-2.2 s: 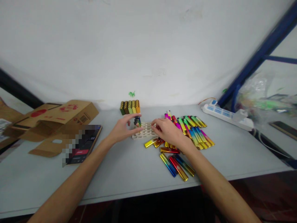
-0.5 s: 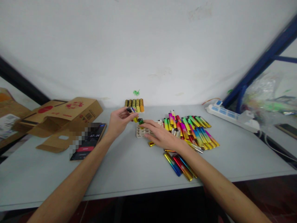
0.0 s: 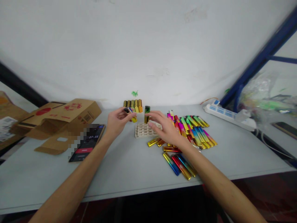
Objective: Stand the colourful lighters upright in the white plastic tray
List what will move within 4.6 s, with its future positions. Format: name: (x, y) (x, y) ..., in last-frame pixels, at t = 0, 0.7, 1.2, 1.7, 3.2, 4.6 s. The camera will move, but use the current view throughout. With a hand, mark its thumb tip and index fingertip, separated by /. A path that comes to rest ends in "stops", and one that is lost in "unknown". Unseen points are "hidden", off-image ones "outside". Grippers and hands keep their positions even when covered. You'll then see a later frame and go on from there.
bunch of metallic lighters: (130, 114) (177, 120) (178, 123) hidden hidden hidden
green and gold lighter: (147, 115) (186, 115) (188, 118) hidden hidden hidden
left hand: (138, 114)/(134, 111) (184, 122)/(180, 118) (183, 120)/(178, 118) (179, 119)/(176, 119) (144, 137)/(144, 125) (141, 137)/(141, 124)
right hand: (150, 124)/(144, 117) (187, 116)/(184, 108) (185, 121)/(184, 117) (183, 120)/(184, 118) (174, 116)/(172, 115) (151, 137)/(149, 122)

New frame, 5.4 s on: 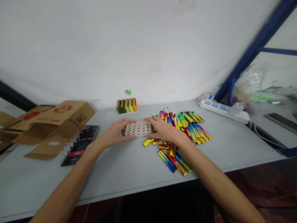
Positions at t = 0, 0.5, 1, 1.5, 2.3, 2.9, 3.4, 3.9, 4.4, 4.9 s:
right hand: (146, 136)/(143, 122) (146, 137)/(144, 120) (147, 137)/(143, 120) (147, 137)/(143, 121) (145, 137)/(139, 121) (145, 137)/(140, 122) (145, 136)/(140, 121) (145, 136)/(140, 120) (147, 140)/(146, 136) (149, 143)/(148, 143)

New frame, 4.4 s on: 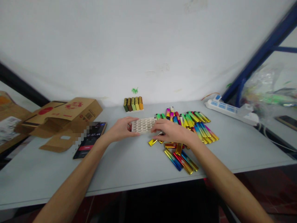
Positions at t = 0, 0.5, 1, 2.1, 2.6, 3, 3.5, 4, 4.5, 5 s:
silver and gold lighter: (153, 141) (153, 140) (153, 123) (162, 115) (166, 116) (153, 117) (138, 117) (137, 117) stops
left hand: (140, 134)/(139, 121) (141, 135)/(139, 121) (142, 134)/(140, 120) (142, 135)/(141, 121) (142, 135)/(141, 121) (142, 135)/(139, 118) (143, 136)/(138, 115) (143, 136)/(136, 113) (143, 135)/(138, 115) (143, 134)/(139, 120)
right hand: (153, 137)/(152, 134) (155, 141)/(154, 141) (151, 127)/(151, 123) (159, 108)/(160, 121) (163, 108)/(166, 120) unknown

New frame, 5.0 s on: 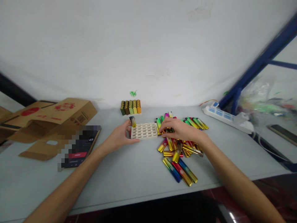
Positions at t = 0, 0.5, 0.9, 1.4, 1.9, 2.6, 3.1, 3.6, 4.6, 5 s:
magenta and gold lighter: (163, 146) (161, 141) (165, 126) (167, 124) (172, 123) (173, 123) (160, 122) (134, 124) stops
left hand: (140, 140)/(136, 125) (141, 140)/(136, 126) (140, 141)/(136, 127) (139, 140)/(135, 127) (139, 140)/(135, 130) (139, 140)/(135, 129) (139, 140)/(135, 129) (138, 140)/(135, 130) (138, 140)/(132, 132) (139, 140)/(132, 132)
right hand: (162, 136)/(159, 134) (160, 145)/(160, 142) (164, 124)/(161, 120) (167, 120)/(166, 126) (170, 117)/(176, 130) (167, 121)/(174, 131) (156, 125)/(156, 125) (132, 125)/(134, 121) (131, 125)/(133, 125) (131, 126)/(136, 123)

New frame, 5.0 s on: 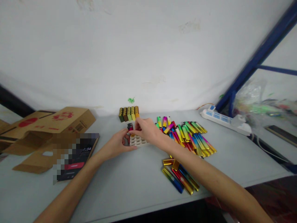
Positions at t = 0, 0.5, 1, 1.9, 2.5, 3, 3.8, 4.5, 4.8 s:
white plastic tray: (139, 141) (143, 137) (143, 137) (143, 137) (143, 138) (143, 137) (142, 140) (142, 140) (144, 138)
silver and gold lighter: (176, 165) (176, 165) (178, 160) (173, 143) (164, 130) (166, 129) (130, 135) (131, 134) (133, 134)
right hand: (130, 133)/(135, 130) (166, 138)/(165, 137) (174, 148)/(181, 150) (167, 139)/(172, 143) (156, 126)/(166, 135) (157, 127)/(166, 134) (129, 135)/(132, 129) (131, 137)/(133, 132) (154, 144)/(155, 142)

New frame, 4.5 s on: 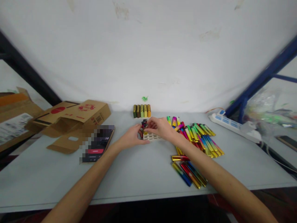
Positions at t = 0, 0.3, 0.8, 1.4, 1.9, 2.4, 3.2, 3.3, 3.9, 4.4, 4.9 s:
red and gold lighter: (190, 175) (190, 175) (191, 174) (184, 169) (190, 168) (194, 151) (180, 127) (179, 128) (176, 126) (150, 129) (148, 131)
right hand: (144, 132)/(147, 127) (166, 139)/(167, 137) (197, 180)/(194, 176) (189, 174)/(186, 168) (195, 173)/(192, 172) (196, 155)/(190, 145) (178, 119)/(181, 131) (176, 120)/(180, 132) (178, 115)/(170, 127) (147, 131)/(148, 128) (145, 133)/(146, 130)

